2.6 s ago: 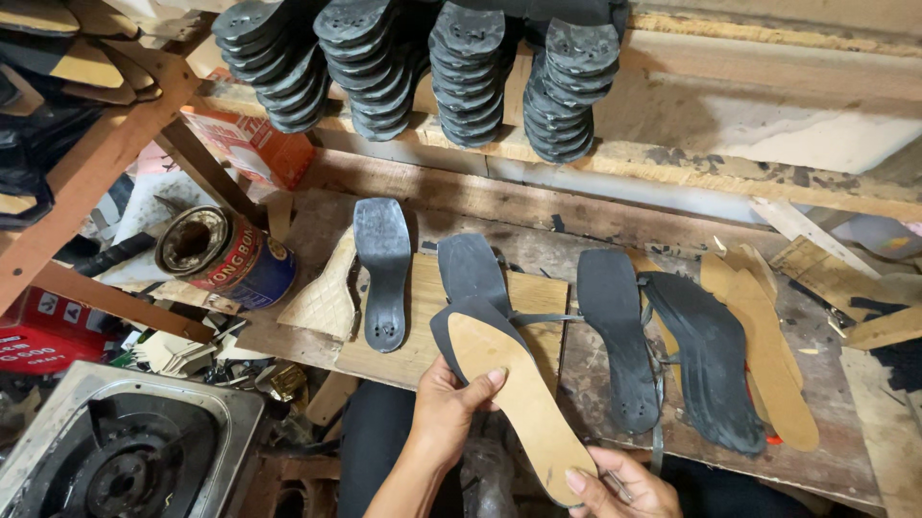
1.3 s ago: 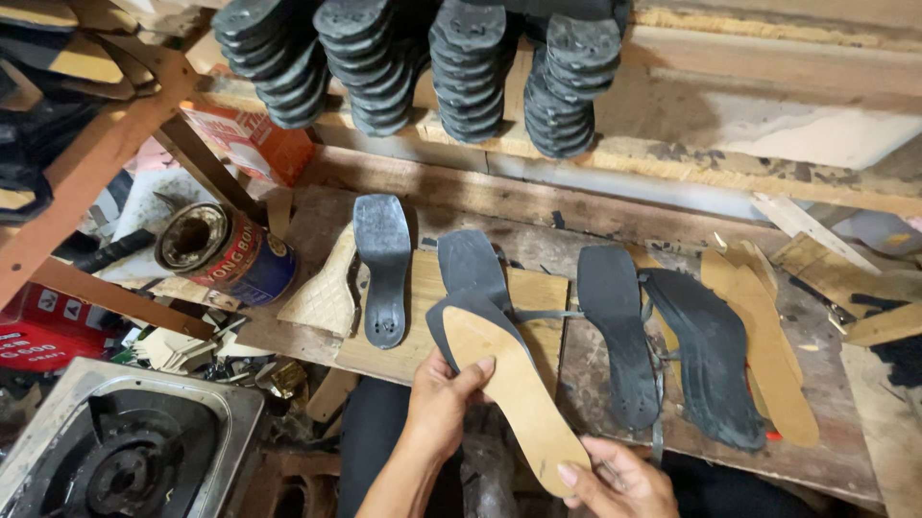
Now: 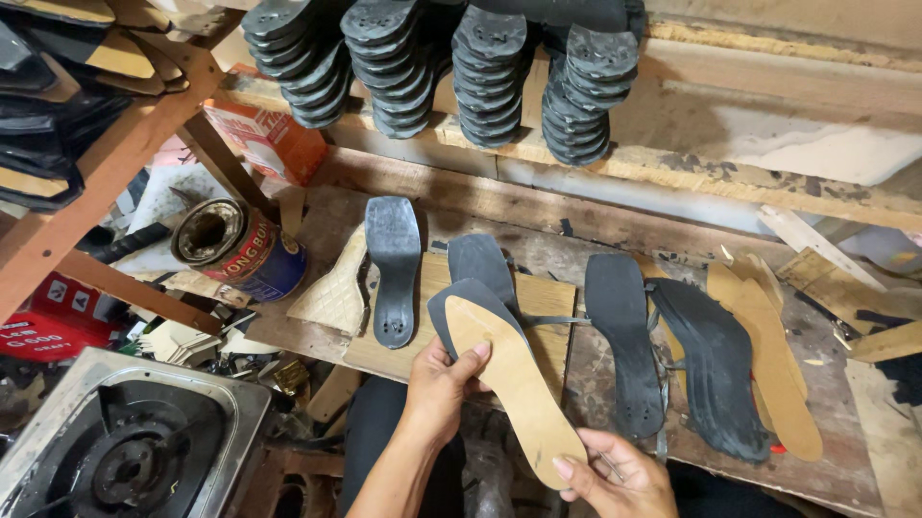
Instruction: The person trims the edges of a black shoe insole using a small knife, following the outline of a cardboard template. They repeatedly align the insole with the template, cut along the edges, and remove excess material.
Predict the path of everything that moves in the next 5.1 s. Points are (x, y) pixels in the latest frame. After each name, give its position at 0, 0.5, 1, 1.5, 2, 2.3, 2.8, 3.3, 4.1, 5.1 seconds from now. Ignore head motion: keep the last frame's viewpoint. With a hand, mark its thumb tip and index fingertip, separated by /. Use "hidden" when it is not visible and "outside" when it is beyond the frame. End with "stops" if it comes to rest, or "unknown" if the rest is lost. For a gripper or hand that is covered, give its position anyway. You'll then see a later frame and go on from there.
tan cardboard insole template: (514, 383) (515, 385) (517, 386) (515, 388) (510, 395) (502, 398) (506, 415) (510, 429) (503, 414) (528, 417)
thin metal tool: hidden hidden hidden hidden hidden (567, 427) (490, 395) (504, 388) (524, 377) (528, 365)
black shoe sole: (470, 319) (469, 321) (472, 320) (468, 322) (471, 329) (474, 339) (479, 350) (481, 359) (474, 347) (509, 357)
left hand: (483, 345)/(483, 330) (485, 347)/(484, 334) (489, 347)/(489, 335) (484, 348)/(485, 330) (483, 358)/(485, 344) (482, 374)/(484, 353) (493, 395)/(499, 377) (501, 409)/(507, 389) (491, 396)/(497, 377) (522, 416)/(529, 385)
right hand: (565, 465)/(568, 439) (563, 463)/(574, 436) (566, 464)/(576, 441) (562, 465)/(569, 438) (590, 452)/(595, 413) (626, 416)/(597, 371) (517, 399)/(511, 389) (496, 391)/(496, 379) (550, 394)/(546, 382) (536, 382)/(536, 368)

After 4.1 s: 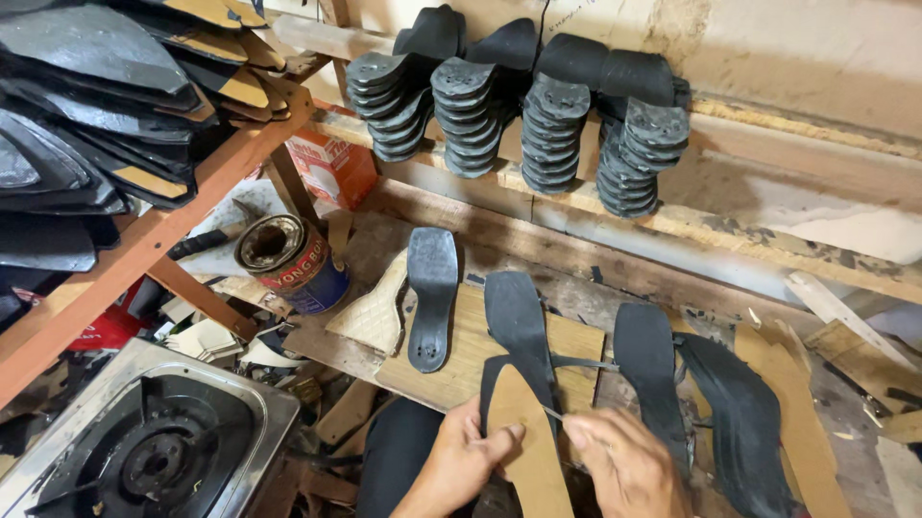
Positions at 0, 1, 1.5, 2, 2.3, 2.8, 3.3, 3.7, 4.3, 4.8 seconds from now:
tan cardboard insole template: (530, 450) (554, 457) (562, 464) (533, 445) (522, 432) (586, 407) (585, 399) (544, 377) (660, 357) (669, 380)
thin metal tool: (556, 414) (564, 402) (577, 405) (573, 468) (563, 446) (645, 438) (648, 438) (583, 404) (689, 389) (707, 411)
black shoe sole: (504, 381) (541, 397) (559, 399) (513, 376) (488, 366) (510, 414) (512, 406) (505, 332) (532, 329) (532, 329)
black shoe sole: (651, 381) (651, 381) (651, 381) (651, 381) (651, 381) (651, 381) (651, 381) (651, 381) (631, 352) (636, 358)
left hand: (520, 430)/(527, 413) (549, 455)/(557, 425) (561, 455)/(570, 420) (524, 426)/(530, 404) (501, 407)/(504, 387) (451, 376)/(495, 383) (449, 369)/(493, 374) (442, 363)/(476, 355) (451, 385)/(478, 372) (504, 401)/(525, 386)
right hand: (582, 434)/(577, 422) (571, 419)/(572, 406) (600, 417)/(595, 403) (600, 471)/(598, 467) (558, 485)/(550, 456) (589, 482)/(610, 427) (590, 494)/(612, 436) (545, 455)/(564, 403) (632, 410)/(667, 378) (652, 434)/(685, 400)

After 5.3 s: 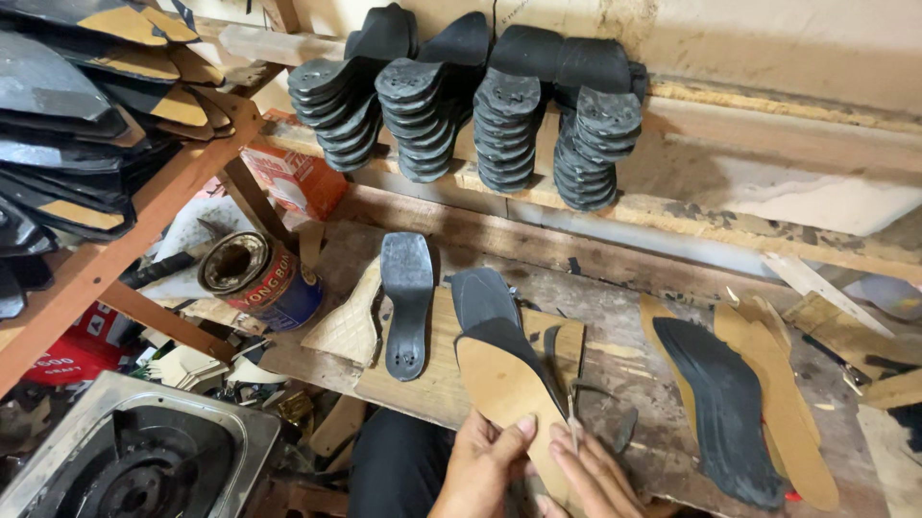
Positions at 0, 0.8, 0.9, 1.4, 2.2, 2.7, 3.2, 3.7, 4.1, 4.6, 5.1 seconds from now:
tan cardboard insole template: (524, 414) (508, 418) (509, 421) (510, 423) (513, 428) (514, 431) (517, 432) (518, 434) (531, 455) (551, 477) (551, 483)
thin metal tool: (572, 417) (608, 482) (609, 486) (609, 488) (611, 496) (607, 492) (611, 493) (612, 508) (603, 449) (541, 472) (556, 437)
black shoe sole: (507, 353) (480, 349) (481, 350) (470, 353) (462, 361) (461, 359) (461, 361) (465, 360) (498, 387) (540, 408) (536, 413)
left hand: (526, 418)/(522, 393) (489, 404)/(490, 389) (490, 405)/(488, 388) (494, 407)/(490, 387) (477, 391)/(481, 380) (479, 393)/(482, 381) (482, 393)/(482, 384) (483, 397)/(487, 389) (519, 437)/(527, 427) (552, 475)/(560, 453) (553, 475)/(561, 457)
right hand: (554, 490)/(568, 440) (574, 506)/(583, 462) (575, 509)/(583, 464) (576, 500)/(575, 468) (580, 503)/(576, 471) (583, 507)/(582, 476) (586, 507)/(587, 478) (583, 507)/(582, 479) (654, 468)/(637, 439) (554, 478)/(553, 467) (566, 439)/(566, 421)

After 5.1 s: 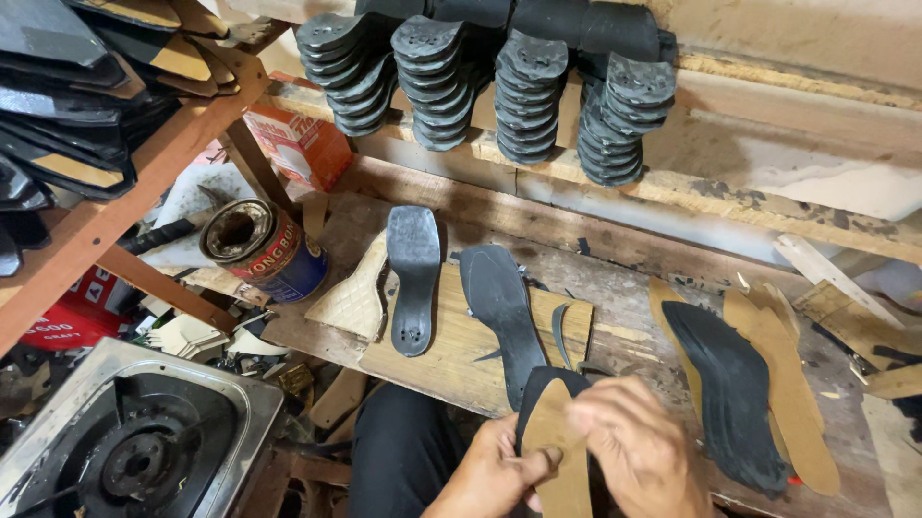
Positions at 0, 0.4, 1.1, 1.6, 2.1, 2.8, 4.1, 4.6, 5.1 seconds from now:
tan cardboard insole template: (558, 460) (557, 461) (546, 454) (565, 472) (566, 469) (528, 423) (636, 366) (536, 383) (535, 402)
thin metal tool: (567, 416) (581, 388) (583, 445) (588, 423) (593, 399) (572, 446) (683, 399) (577, 409) (578, 430)
black shoe sole: (545, 391) (549, 389) (532, 381) (556, 399) (558, 396) (494, 350) (508, 380) (486, 361) (490, 352)
left hand: (560, 453)/(568, 436) (557, 451)/(564, 435) (543, 438)/(550, 432) (567, 463)/(574, 443) (566, 459)/(575, 441) (509, 392)/(514, 384) (446, 341)/(495, 345) (468, 349)/(514, 353) (504, 372)/(510, 366)
right hand: (578, 418)/(578, 400) (600, 405)/(601, 390) (601, 458)/(598, 446) (584, 444)/(585, 428) (606, 412)/(607, 397) (597, 477)/(593, 449) (633, 422)/(658, 378) (565, 452)/(564, 425) (561, 454)/(557, 438)

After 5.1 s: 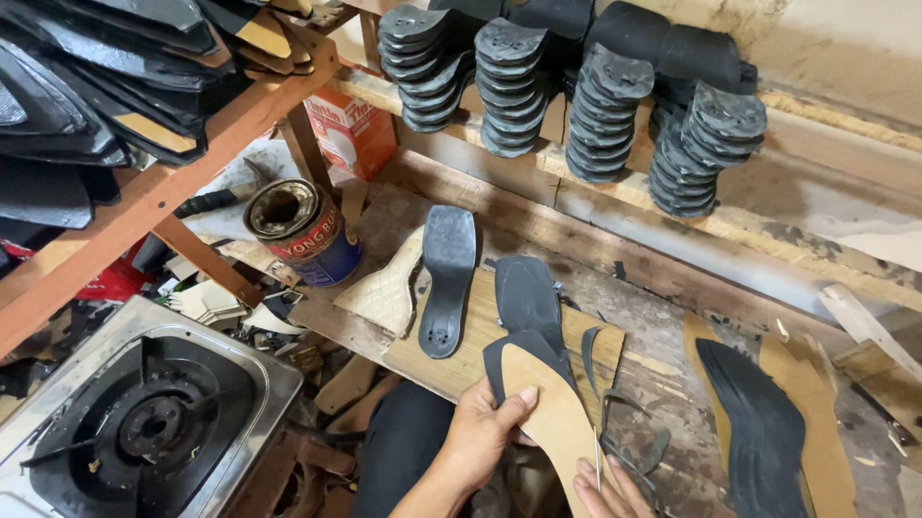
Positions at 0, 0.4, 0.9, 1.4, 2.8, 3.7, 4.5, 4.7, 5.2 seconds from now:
tan cardboard insole template: (558, 426) (559, 434) (560, 438) (561, 446) (575, 488) (572, 485) (562, 446) (619, 431) (663, 432)
thin metal tool: (598, 460) (595, 473) (596, 481) (651, 478) (591, 420) (599, 447) (592, 467) (669, 476) (691, 463)
black shoe sole: (519, 368) (519, 374) (523, 378) (515, 374) (555, 413) (553, 412) (515, 405) (555, 436) (546, 427)
left hand: (530, 391)/(537, 385) (535, 403)/(537, 383) (538, 406)/(541, 384) (529, 403)/(533, 385) (563, 459)/(574, 437) (567, 455)/(575, 439) (511, 388)/(537, 389) (490, 376)/(526, 378) (482, 365)/(519, 369)
right hand: (577, 483)/(574, 466) (567, 488)/(566, 477) (570, 493)/(566, 483) (592, 507)/(610, 460) (615, 446)/(610, 423) (612, 467)/(608, 449) outside/(589, 478) (612, 516)/(639, 460) (651, 490)/(683, 447)

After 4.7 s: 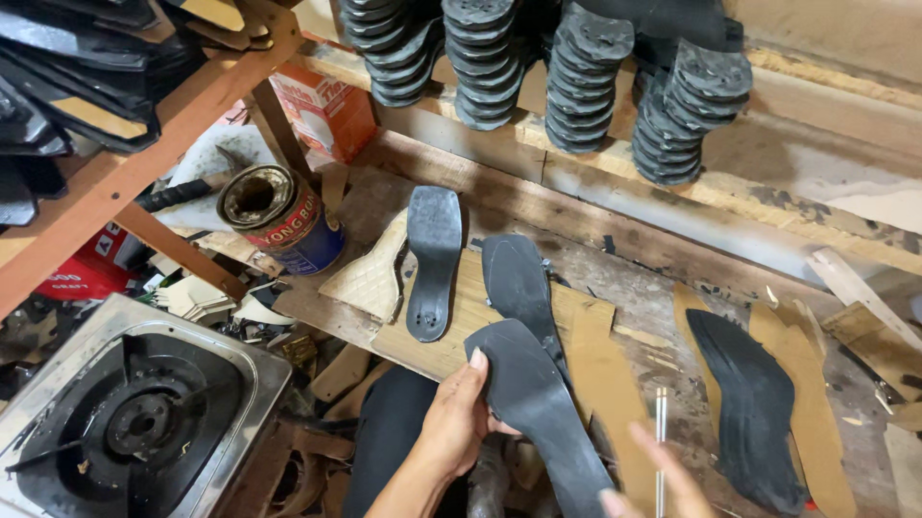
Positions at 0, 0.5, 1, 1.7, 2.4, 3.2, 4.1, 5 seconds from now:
tan cardboard insole template: (611, 403) (654, 401) (650, 407) (650, 407) (650, 407) (650, 407) (666, 427) (567, 427)
thin metal tool: (661, 443) (683, 430) (572, 429) (574, 359) (622, 384) (682, 414) hidden outside
black shoe sole: (524, 299) (524, 299) (524, 299) (584, 295) (628, 292) hidden hidden hidden
black shoe sole: (546, 411) (537, 402) (534, 392) (533, 306) (634, 293) (657, 299) stops
glossy gray-black shoe sole: (432, 260) (432, 260) (432, 260) (432, 260) (432, 260) (434, 255) (501, 316) (526, 360)
left hand: (478, 355)/(515, 355) (470, 345)/(508, 347) (466, 341)/(503, 343) (457, 332)/(474, 324) (466, 338)/(480, 330) (444, 301)/(434, 279) (516, 342)/(504, 307) (560, 442)/(550, 406)
right hand: (606, 485)/(631, 429) (644, 457)/(674, 414) (551, 486)/(566, 426) (543, 377)/(567, 331) (657, 341)/(667, 303) (645, 438)/(678, 398) (669, 476)/(710, 427) (598, 515)/(607, 480)

